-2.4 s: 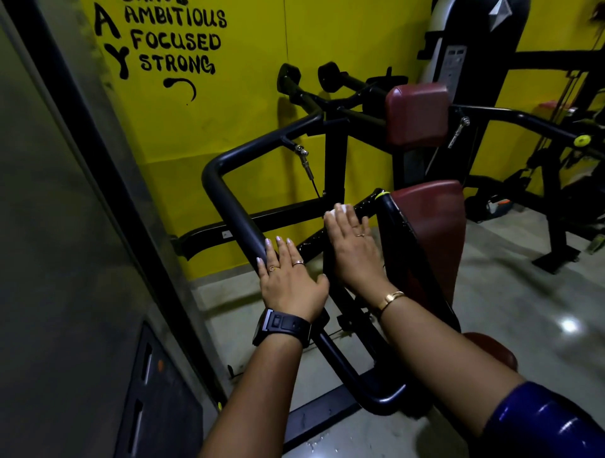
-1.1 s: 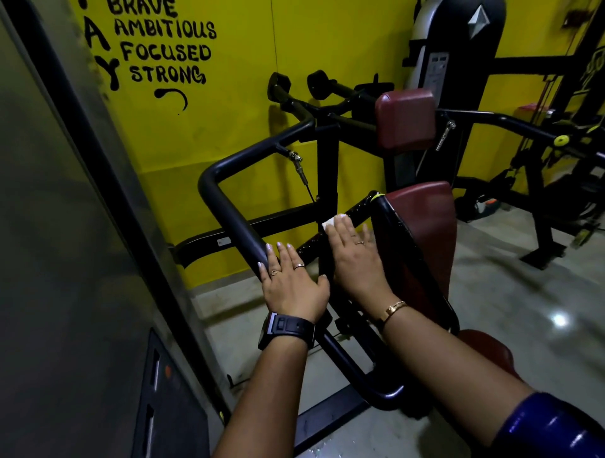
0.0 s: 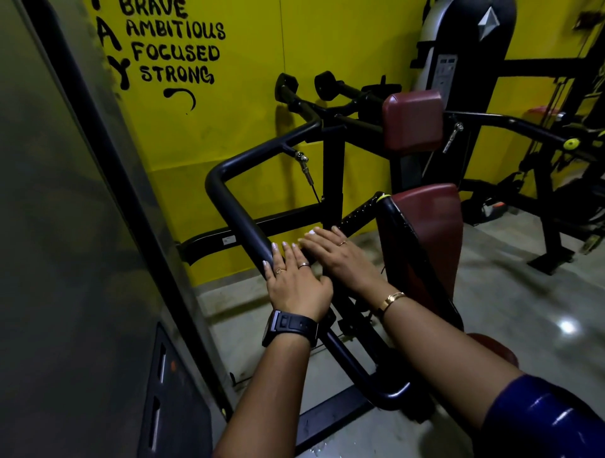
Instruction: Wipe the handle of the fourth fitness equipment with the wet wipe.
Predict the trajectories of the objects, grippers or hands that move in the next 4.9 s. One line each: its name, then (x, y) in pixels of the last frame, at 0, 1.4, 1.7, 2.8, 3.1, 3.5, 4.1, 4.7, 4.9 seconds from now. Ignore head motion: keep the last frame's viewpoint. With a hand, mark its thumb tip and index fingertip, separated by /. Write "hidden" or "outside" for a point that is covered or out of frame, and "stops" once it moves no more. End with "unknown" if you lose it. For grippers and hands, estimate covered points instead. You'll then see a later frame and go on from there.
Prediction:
white wet wipe: (313, 232) (347, 211) (355, 219) (322, 227) (329, 234) (338, 223) (354, 208) (359, 206) (377, 193)
left hand: (320, 269)/(290, 237) (320, 268)/(289, 237) (320, 267)/(289, 236) (311, 266)/(288, 237) (309, 267)/(288, 237) (313, 264)/(288, 234) (315, 256)/(299, 221) (321, 245)/(308, 211) (320, 245)/(307, 211)
right hand: (326, 266)/(304, 240) (350, 241)/(351, 199) (339, 246)/(334, 207) (333, 253)/(309, 229) (323, 274)/(306, 238) (339, 267)/(319, 225) (345, 243)/(345, 201) (349, 239)/(360, 201) (353, 227)/(374, 191)

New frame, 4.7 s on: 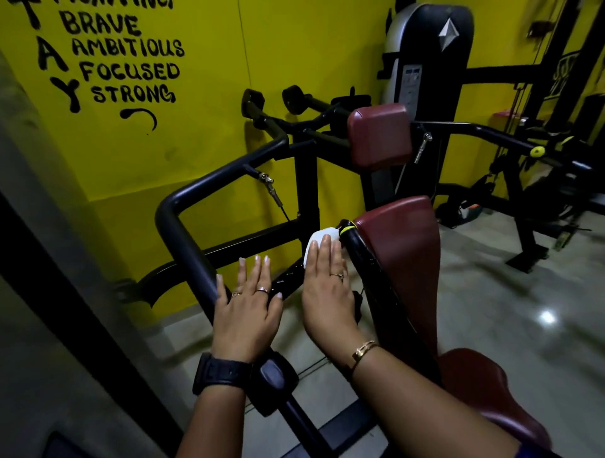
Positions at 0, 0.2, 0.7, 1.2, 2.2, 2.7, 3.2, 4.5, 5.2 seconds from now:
white wet wipe: (321, 239) (341, 223) (321, 245) (311, 252) (273, 277) (298, 260) (312, 268) (316, 266) (314, 252)
left hand: (277, 293)/(264, 249) (275, 293)/(263, 249) (271, 296)/(266, 250) (272, 296)/(257, 256) (266, 307)/(250, 261) (268, 307)/(251, 261) (271, 304)/(256, 261) stops
right hand: (313, 276)/(322, 235) (318, 261)/(337, 221) (299, 290)/(323, 243) (309, 297)/(314, 248) (297, 314)/(279, 271) (306, 298)/(304, 253) (288, 302)/(308, 262) (303, 263)/(315, 258) (278, 280)/(311, 250)

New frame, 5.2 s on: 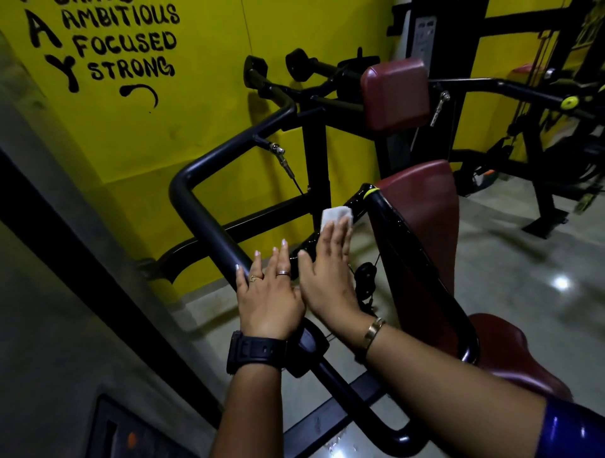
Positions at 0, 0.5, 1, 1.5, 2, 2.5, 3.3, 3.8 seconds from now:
white wet wipe: (336, 218) (311, 234) (304, 251) (301, 247) (298, 243) (296, 240) (313, 227) (300, 239)
right hand: (301, 247)/(333, 216) (289, 269)/(308, 233) (295, 287)/(296, 251) (277, 246)/(281, 249) (288, 237)/(307, 236) (281, 254)/(295, 228) (304, 261)/(309, 222) (310, 270)/(297, 233)

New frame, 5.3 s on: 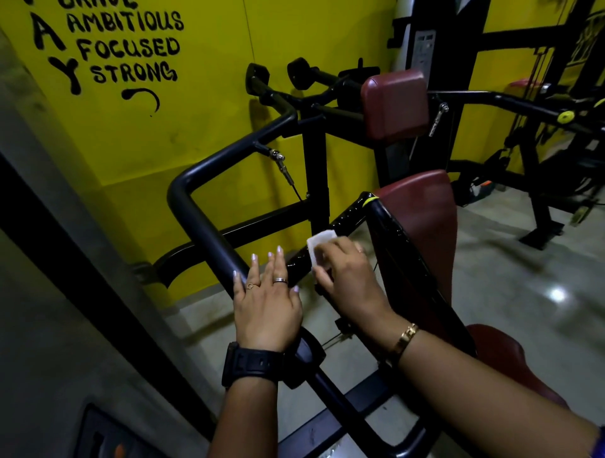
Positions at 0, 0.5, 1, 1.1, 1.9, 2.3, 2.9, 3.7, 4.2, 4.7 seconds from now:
white wet wipe: (320, 244) (316, 248) (308, 251) (295, 249) (325, 232) (330, 227) (297, 247) (323, 248) (466, 259) (392, 219)
left hand: (292, 276)/(273, 237) (292, 276)/(272, 236) (292, 276)/(272, 236) (293, 277)/(273, 235) (293, 277)/(273, 236) (292, 278)/(272, 236) (287, 281)/(268, 238) (295, 276)/(271, 237) (334, 267)/(318, 218) (352, 264)/(343, 213)
right hand: (319, 267)/(321, 262) (316, 268)/(314, 263) (312, 271)/(310, 264) (298, 264)/(298, 265) (326, 275)/(317, 250) (330, 269)/(321, 250) (296, 283)/(289, 267) (338, 256)/(325, 248) (477, 252)/(457, 241) (413, 246)/(399, 217)

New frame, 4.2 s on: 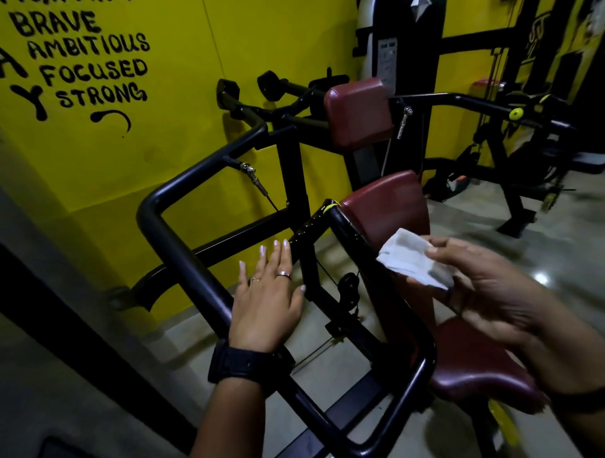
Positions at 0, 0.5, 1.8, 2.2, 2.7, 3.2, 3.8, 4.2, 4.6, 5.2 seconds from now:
white wet wipe: (414, 259) (350, 225) (352, 233) (357, 245) (339, 225) (333, 215) (344, 231) (356, 247) (370, 258) (351, 230)
left hand: (300, 276)/(281, 230) (319, 271)/(306, 222) stops
right hand: (423, 252)/(405, 242) (371, 249)/(356, 223) (349, 242)/(353, 217) (365, 284)/(359, 248) (361, 279)/(341, 233) (343, 256)/(333, 220) (360, 283)/(341, 246) (358, 260)/(357, 227) (371, 272)/(366, 231) (356, 263)/(351, 226)

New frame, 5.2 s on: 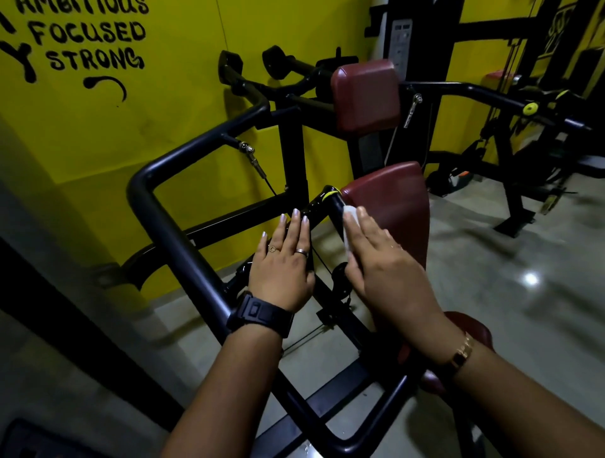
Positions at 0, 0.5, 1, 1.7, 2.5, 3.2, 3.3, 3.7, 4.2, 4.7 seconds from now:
white wet wipe: (350, 219) (337, 206) (331, 204) (341, 231) (361, 230) (360, 227) (360, 232) (345, 215) (335, 215) (337, 219)
right hand: (353, 255)/(350, 215) (340, 252)/(335, 214) (332, 246)/(332, 220) (345, 282)/(336, 252) (362, 243)/(355, 207) (351, 224)/(363, 250) (351, 230)/(354, 232) (334, 210)/(351, 203) (340, 227)/(351, 214) (336, 222)/(356, 217)

